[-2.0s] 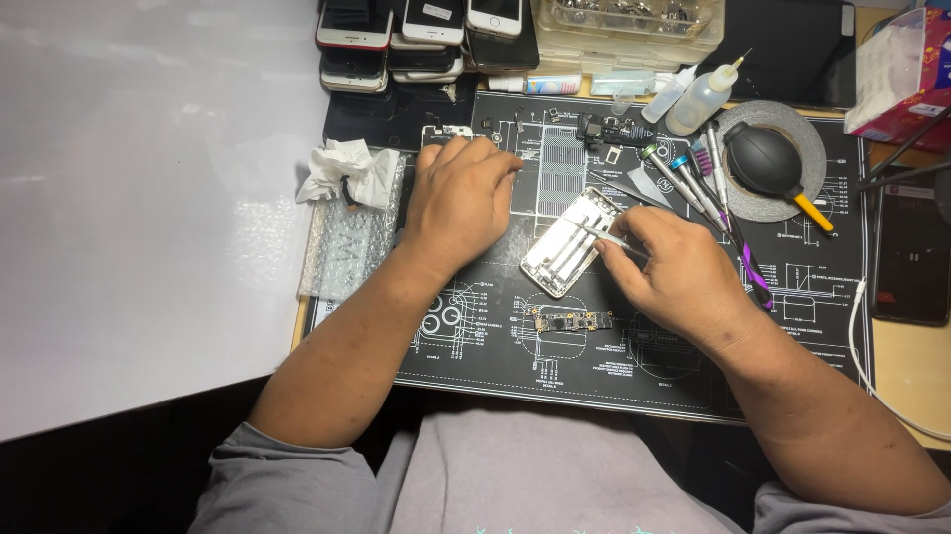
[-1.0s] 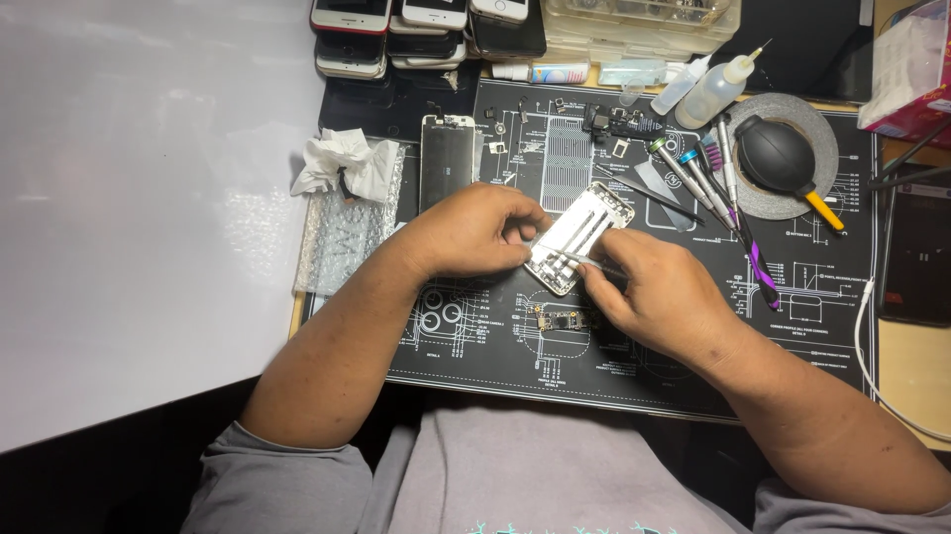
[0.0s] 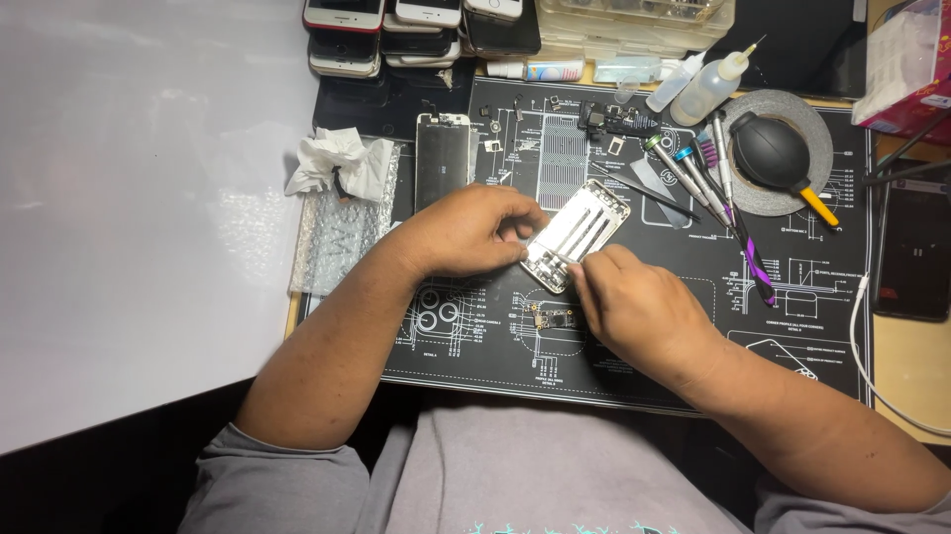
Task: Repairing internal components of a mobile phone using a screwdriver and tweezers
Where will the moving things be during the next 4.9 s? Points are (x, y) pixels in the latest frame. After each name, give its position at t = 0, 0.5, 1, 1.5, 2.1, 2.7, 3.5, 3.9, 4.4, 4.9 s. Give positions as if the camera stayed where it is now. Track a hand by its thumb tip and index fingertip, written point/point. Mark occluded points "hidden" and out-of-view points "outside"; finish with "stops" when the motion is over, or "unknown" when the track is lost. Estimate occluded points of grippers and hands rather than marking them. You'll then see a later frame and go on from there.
metal tweezers: (574, 264) (577, 265) (577, 263) (579, 261) (576, 260) (590, 202) (588, 202) (622, 231) (605, 239) (589, 249)
left hand: (520, 250)/(541, 225) (521, 251)/(540, 226) (521, 252)/(540, 225) (521, 251)/(542, 225) (521, 251)/(540, 225) (509, 168)/(536, 156) (513, 189)/(535, 185) (515, 178)/(517, 178) (532, 242)/(542, 225) (530, 251)/(550, 204)
right hand: (579, 272)/(592, 281) (575, 274)/(598, 275) (576, 275)/(596, 267) (578, 270)/(599, 268) (582, 272)/(595, 267) (599, 218)/(603, 205) (600, 221)/(602, 208) (615, 232)/(618, 224) (605, 242)/(610, 236) (595, 250)/(597, 246)

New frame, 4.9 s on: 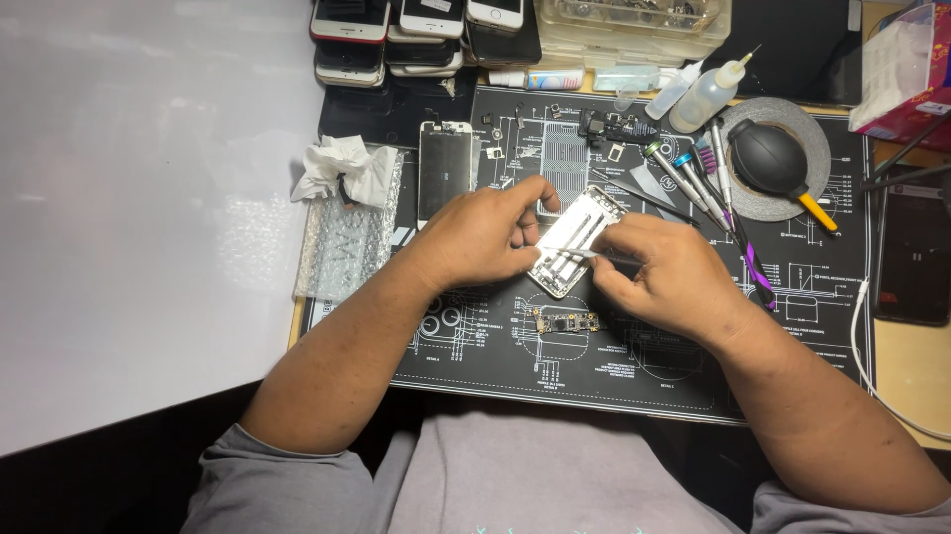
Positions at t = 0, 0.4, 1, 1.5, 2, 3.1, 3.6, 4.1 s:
metal tweezers: (588, 254) (591, 250) (622, 236) (619, 234) stops
left hand: (530, 256)/(550, 209) (529, 255)/(551, 207) (542, 241)/(534, 247) (546, 243)/(536, 250) (556, 229)/(542, 234) (539, 241)/(525, 254) (545, 202)/(530, 208) (517, 160)/(520, 165)
right hand: (595, 255)/(596, 251) (596, 254)/(600, 251) (625, 240)/(630, 235) stops

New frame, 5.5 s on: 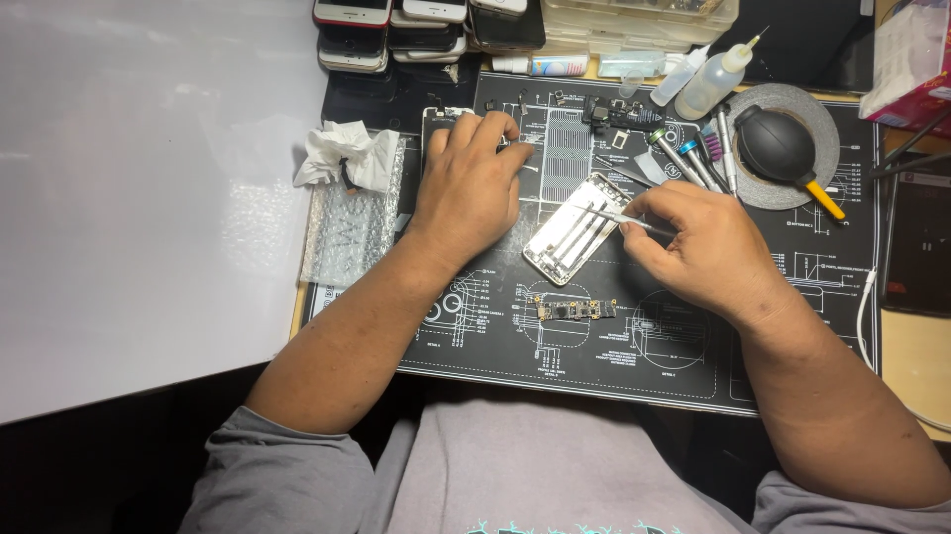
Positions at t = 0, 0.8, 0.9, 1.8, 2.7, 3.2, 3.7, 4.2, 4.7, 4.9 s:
silver phone rear housing: (575, 228) (571, 226) (561, 226) (558, 226) (557, 220) stops
metal tweezers: (621, 218) (671, 179) (682, 172) hidden hidden hidden hidden hidden hidden hidden
red-capped precision screwdriver: hidden hidden hidden (655, 234) (676, 209) (676, 209) (676, 209) (663, 208) (687, 205) (708, 209)
left hand: (507, 168)/(524, 160) (554, 259)/(577, 184) (546, 261)/(570, 175) (530, 255)/(563, 201) (531, 249)/(560, 194) (530, 249)/(561, 192) (532, 248)/(563, 190) (543, 229)/(535, 218) (546, 223)/(559, 205) (546, 220)/(571, 194)
right hand: (630, 223)/(632, 217) (676, 193)/(682, 183) (680, 185)/(685, 165) (650, 244)/(666, 231) unknown

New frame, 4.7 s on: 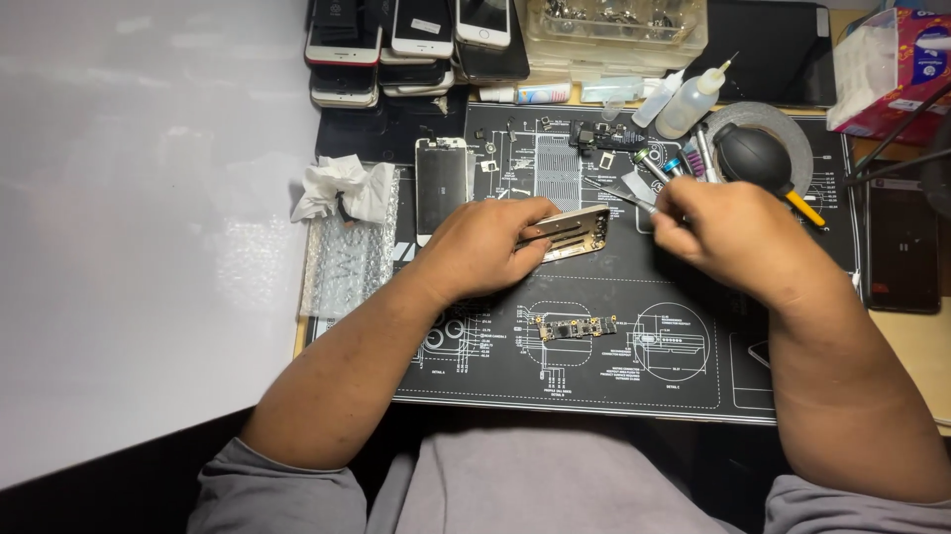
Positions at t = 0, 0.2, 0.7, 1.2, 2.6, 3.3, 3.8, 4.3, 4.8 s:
red-capped precision screwdriver: (678, 220) (698, 223) (700, 183) (615, 213) (609, 213) stops
right hand: (660, 224)/(674, 214) (695, 188)/(684, 174) (667, 198)/(656, 175) (607, 234)/(618, 164) (597, 225)/(605, 177) (600, 215)/(598, 175) (599, 223)/(599, 176) (599, 227)/(604, 167) (601, 224)/(602, 169)

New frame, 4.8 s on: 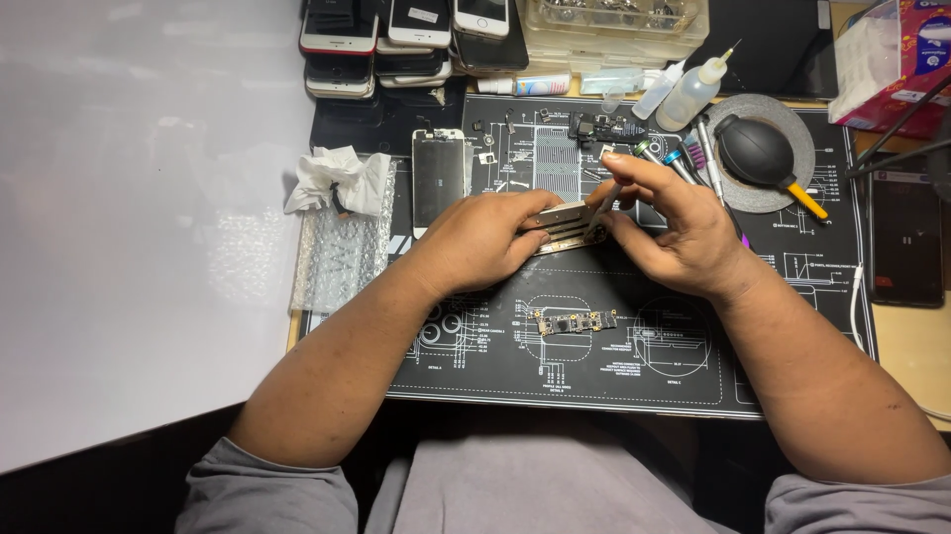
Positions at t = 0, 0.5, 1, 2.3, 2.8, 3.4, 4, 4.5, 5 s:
silver phone rear housing: (553, 228) (551, 247) (553, 254) (553, 255) (553, 254) (556, 255) (557, 246) stops
red-capped precision screwdriver: (605, 205) (662, 160) (660, 146) (602, 160) (637, 182) (616, 206) (606, 210) (597, 217) (594, 220)
left hand: (542, 240)/(558, 211) (537, 256)/(568, 224) (544, 253)/(543, 247) (508, 199)/(528, 190) (542, 265)/(532, 215) (544, 282)/(549, 223) (539, 273)/(548, 224) (541, 273)/(552, 224) (544, 273)/(559, 220)
right hand: (598, 216)/(600, 158) (653, 175)/(672, 136) (633, 162)/(638, 148) (604, 161)/(605, 145) (624, 201)/(642, 130) (612, 227)/(619, 150) (603, 223)/(607, 153) (589, 237)/(588, 177) (598, 214)/(584, 186)

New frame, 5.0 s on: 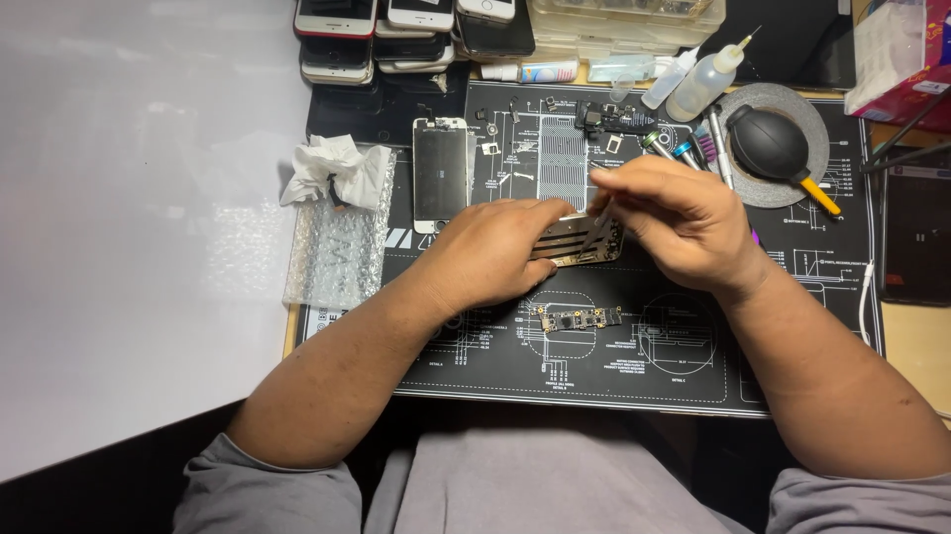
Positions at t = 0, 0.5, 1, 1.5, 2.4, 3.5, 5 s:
red-capped precision screwdriver: (602, 217) (606, 215) (600, 220) (624, 194) (617, 152) (630, 151) (666, 213)
left hand: (548, 269)/(565, 214) (548, 270)/(567, 209) (549, 269)/(566, 209) (547, 269)/(565, 189) (530, 203)/(535, 167) (528, 204)/(545, 183) (547, 281)/(550, 224)
right hand: (606, 209)/(593, 181) (607, 212)/(595, 171) (592, 233)/(581, 181) (616, 224)/(634, 132) (611, 161)/(646, 123) (623, 157)/(656, 121) (643, 216)/(646, 203)

